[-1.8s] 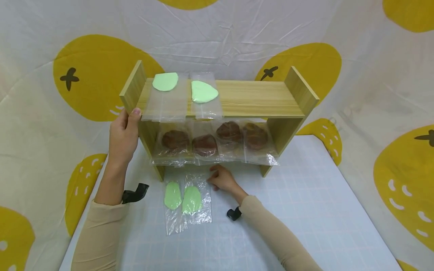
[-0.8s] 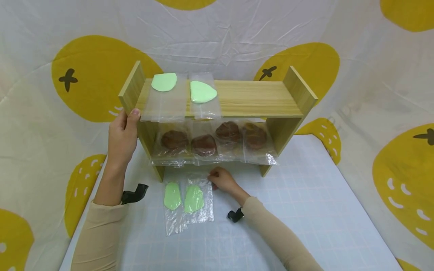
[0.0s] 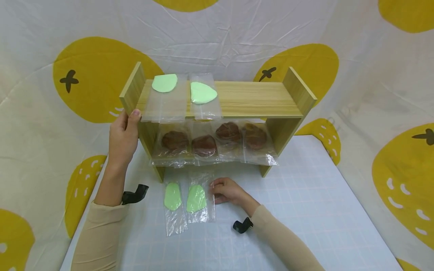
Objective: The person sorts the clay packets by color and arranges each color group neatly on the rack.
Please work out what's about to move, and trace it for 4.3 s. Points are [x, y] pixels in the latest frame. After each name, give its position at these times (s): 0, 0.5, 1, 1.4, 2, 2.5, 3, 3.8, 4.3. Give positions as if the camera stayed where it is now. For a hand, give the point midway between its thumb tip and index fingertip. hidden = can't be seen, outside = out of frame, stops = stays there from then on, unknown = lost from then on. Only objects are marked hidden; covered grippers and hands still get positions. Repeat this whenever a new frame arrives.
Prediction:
wide clear packet of green clay: [201, 198] [200, 198] [200, 198] [201, 198] [212, 201] [219, 202] [225, 197] [250, 141] [256, 86]
right hand: [209, 191] [208, 198] [208, 197] [211, 197] [220, 199] [226, 201] [236, 195] [267, 144] [275, 83]

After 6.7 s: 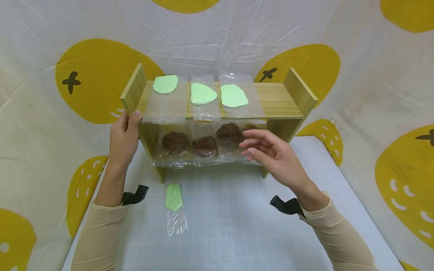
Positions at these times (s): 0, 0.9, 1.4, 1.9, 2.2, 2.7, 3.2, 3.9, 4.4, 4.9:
right hand: [246, 145] [200, 190] [187, 183] [178, 180] [177, 182] [177, 184] [179, 183] [185, 182] [186, 189] [186, 188]

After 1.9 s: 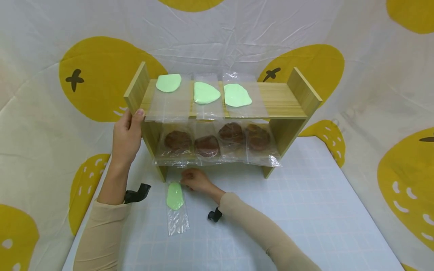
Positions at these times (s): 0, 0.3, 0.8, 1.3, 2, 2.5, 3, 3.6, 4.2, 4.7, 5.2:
narrow clear packet of green clay: [177, 207] [177, 207] [177, 206] [177, 207] [181, 205] [182, 204] [182, 203] [198, 203] [225, 208] [250, 191] [274, 158]
right hand: [179, 179] [179, 181] [179, 183] [180, 182] [186, 181] [187, 188] [188, 187] [204, 185] [230, 188] [258, 169] [288, 135]

